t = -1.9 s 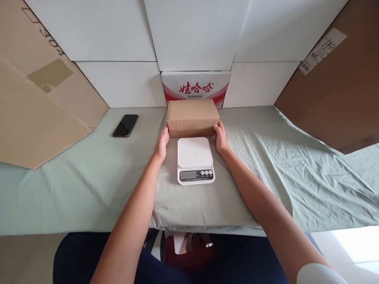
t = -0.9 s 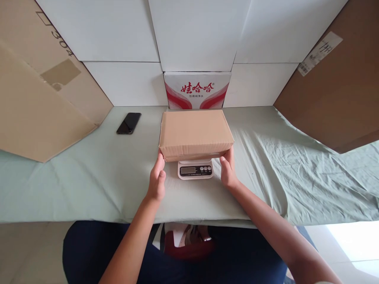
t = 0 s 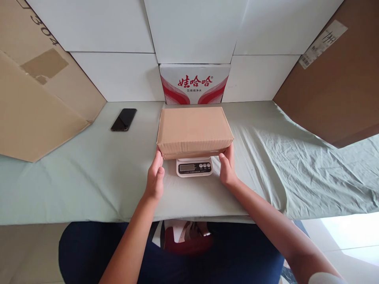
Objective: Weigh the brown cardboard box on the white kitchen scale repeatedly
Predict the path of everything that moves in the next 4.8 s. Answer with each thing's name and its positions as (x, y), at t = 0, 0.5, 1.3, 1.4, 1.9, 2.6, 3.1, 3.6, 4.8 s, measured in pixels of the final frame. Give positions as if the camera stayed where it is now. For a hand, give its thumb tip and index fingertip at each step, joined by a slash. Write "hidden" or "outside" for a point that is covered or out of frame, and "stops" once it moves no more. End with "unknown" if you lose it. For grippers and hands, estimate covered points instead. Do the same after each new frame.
brown cardboard box: (195, 133) (195, 132) (195, 132) (195, 132) (193, 111) stops
left hand: (161, 167)/(161, 144) (155, 165)/(155, 142) (152, 164)/(155, 142) (155, 165)/(159, 144) (165, 135)/(163, 116) (167, 123)/(170, 116) (156, 123)/(152, 114) (155, 120)/(164, 115) (168, 124)/(169, 115)
right hand: (220, 153)/(221, 135) (231, 149)/(232, 130) (238, 144)/(235, 128) (231, 147)/(227, 130) (220, 125)/(219, 111) (211, 117)/(211, 111) (224, 116)/(230, 108) (214, 118)/(211, 110) (209, 120)/(208, 110)

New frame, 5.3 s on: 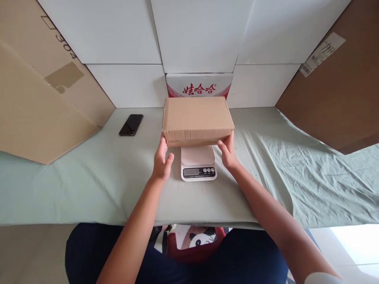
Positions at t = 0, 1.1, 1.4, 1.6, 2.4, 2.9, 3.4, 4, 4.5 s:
brown cardboard box: (198, 121) (199, 137) (198, 137) (199, 137) (199, 137) (199, 137) (199, 137) (200, 136) (195, 111)
left hand: (173, 153)/(166, 129) (168, 170)/(167, 147) (167, 170)/(167, 147) (167, 169)/(167, 147) (163, 166)/(167, 147) (163, 167)/(169, 148) (162, 166)/(167, 147) (165, 168)/(168, 148) unknown
right hand: (219, 140)/(222, 121) (224, 151)/(225, 139) (224, 152)/(226, 139) (224, 152)/(226, 138) (230, 150)/(227, 135) (229, 149)/(227, 135) (230, 149)/(230, 134) (226, 152)/(227, 142) (215, 121)/(221, 112)

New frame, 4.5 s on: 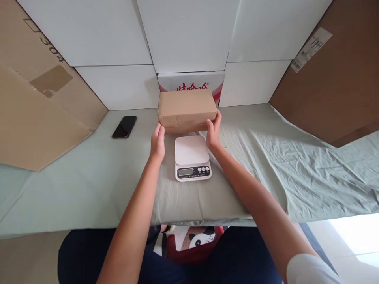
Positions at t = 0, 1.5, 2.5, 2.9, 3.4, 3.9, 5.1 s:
brown cardboard box: (187, 110) (188, 117) (187, 116) (188, 113) (191, 137) stops
right hand: (208, 120)/(213, 110) (210, 119)/(206, 115) (205, 120)/(203, 114) (210, 131)/(212, 115) (218, 149)/(216, 135) stops

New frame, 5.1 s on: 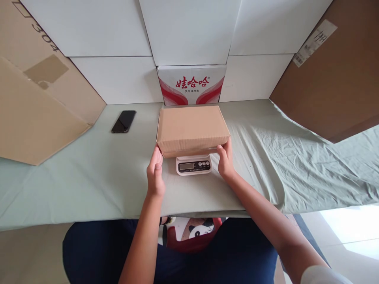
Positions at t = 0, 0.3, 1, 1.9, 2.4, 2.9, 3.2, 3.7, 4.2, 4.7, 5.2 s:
brown cardboard box: (192, 131) (192, 131) (192, 132) (193, 131) (193, 131) (193, 131) (193, 131) (193, 131) (193, 132) (192, 108) (190, 111)
left hand: (156, 164)/(157, 144) (146, 164)/(147, 143) (155, 162)/(158, 144) (148, 162)/(153, 143) (148, 162)/(153, 142) (147, 162)/(153, 143) (147, 163)/(154, 143) (149, 162)/(155, 143) (153, 163)/(157, 143) (152, 128)/(159, 116) (160, 121)/(167, 114)
right hand: (219, 144)/(219, 129) (235, 139)/(231, 127) (225, 140)/(217, 129) (232, 138)/(227, 126) (232, 137)/(227, 126) (232, 137)/(225, 126) (232, 137)/(225, 126) (232, 137)/(224, 126) (226, 141)/(221, 129) (219, 119)/(224, 101) (210, 113)/(212, 102)

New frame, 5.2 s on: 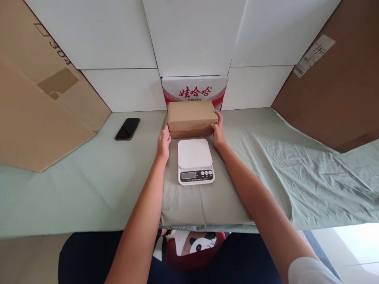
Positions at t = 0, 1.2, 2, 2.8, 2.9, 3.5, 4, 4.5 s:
brown cardboard box: (192, 119) (191, 120) (195, 137) (194, 141) stops
left hand: (162, 130)/(170, 122) (159, 128)/(169, 124) (158, 168)/(164, 148) (160, 174)/(164, 152) (160, 174)/(164, 152) (147, 176)/(151, 151) (149, 175)/(154, 150) (152, 175)/(157, 151)
right hand: (212, 122)/(214, 110) (213, 121)/(213, 113) (223, 152)/(229, 129) (224, 154)/(229, 131) (223, 154)/(229, 132) (248, 145)/(252, 129) (244, 147)/(245, 130) (239, 147)/(239, 131)

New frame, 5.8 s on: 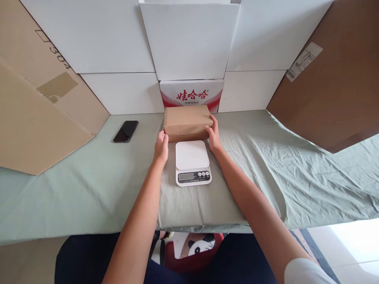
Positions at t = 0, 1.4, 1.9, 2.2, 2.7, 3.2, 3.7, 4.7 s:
brown cardboard box: (188, 123) (188, 123) (188, 123) (188, 123) (188, 114) (191, 141) stops
right hand: (206, 125)/(209, 114) (216, 125)/(218, 115) (212, 125)/(211, 117) (208, 126)/(209, 116) (207, 124)/(213, 107) (215, 156)/(226, 134) stops

